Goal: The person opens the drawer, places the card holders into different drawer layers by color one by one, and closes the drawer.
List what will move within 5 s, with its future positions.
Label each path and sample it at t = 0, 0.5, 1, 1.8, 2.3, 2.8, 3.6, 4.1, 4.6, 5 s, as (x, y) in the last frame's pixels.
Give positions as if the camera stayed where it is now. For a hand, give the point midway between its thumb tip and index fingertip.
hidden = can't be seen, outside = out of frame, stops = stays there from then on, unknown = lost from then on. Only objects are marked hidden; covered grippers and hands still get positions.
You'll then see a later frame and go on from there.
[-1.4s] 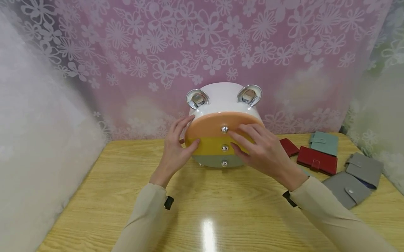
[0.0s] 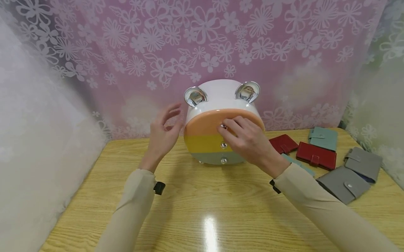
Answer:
orange drawer: (223, 122) (223, 122) (223, 124) (223, 128) (222, 130) (223, 131) (224, 133) (224, 135) stops
left hand: (188, 111) (199, 90) stops
right hand: (224, 131) (224, 133) (223, 134) (225, 139) (224, 142) (225, 145) (225, 152) (226, 154) (228, 158) (228, 161)

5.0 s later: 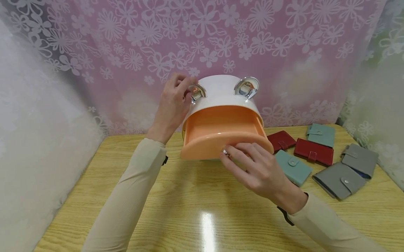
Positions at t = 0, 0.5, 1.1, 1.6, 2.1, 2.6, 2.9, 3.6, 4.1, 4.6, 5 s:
right hand: (227, 158) (228, 160) (230, 161) (237, 158) (251, 150) (275, 138) (283, 133) (293, 130) (296, 132) (301, 135) (304, 145)

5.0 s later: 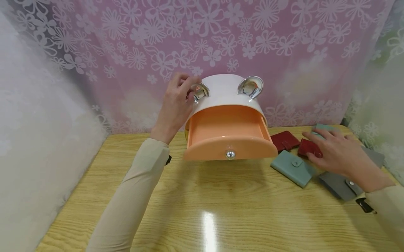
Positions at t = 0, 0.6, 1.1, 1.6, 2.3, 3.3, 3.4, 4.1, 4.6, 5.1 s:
red card holder with blue sleeves: (311, 149) (312, 152) (312, 151) (311, 148) (309, 145) (312, 144) (313, 144) (313, 140) (315, 138) (315, 134)
right hand: (308, 145) (312, 154) (310, 154) (309, 152) (314, 149) (319, 146) (319, 146) (316, 145) (317, 141) (318, 140)

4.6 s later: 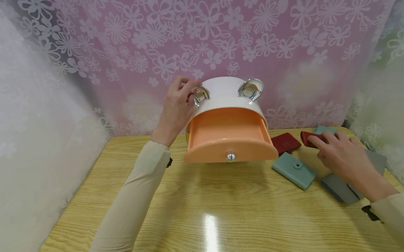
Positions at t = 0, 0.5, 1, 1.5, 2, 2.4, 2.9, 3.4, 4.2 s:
red card holder with blue sleeves: (314, 140) (314, 136) (314, 132) (304, 119) (289, 118) (276, 117) (262, 116) (249, 119) (241, 119)
right hand: (318, 143) (319, 142) (322, 139) (318, 126) (302, 125) (292, 126) (279, 126) (265, 127) (252, 124)

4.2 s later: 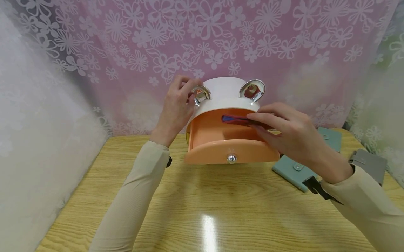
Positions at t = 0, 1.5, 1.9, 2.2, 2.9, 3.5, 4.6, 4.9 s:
red card holder with blue sleeves: (242, 120) (237, 124) (238, 126) (240, 131) stops
right hand: (255, 126) (242, 130) (244, 129) (249, 126) (280, 115) (287, 125) (277, 148) (276, 148)

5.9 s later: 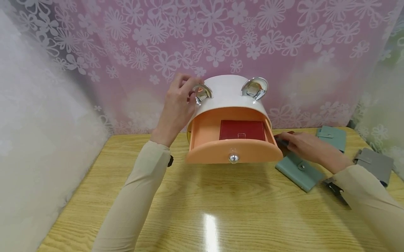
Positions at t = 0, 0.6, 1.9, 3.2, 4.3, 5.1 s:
dark red card holder: (285, 141) (292, 137) (301, 136) (302, 136) (309, 114) (309, 112)
right hand: (285, 143) (294, 140) (306, 138) (310, 136) (329, 117) (338, 112)

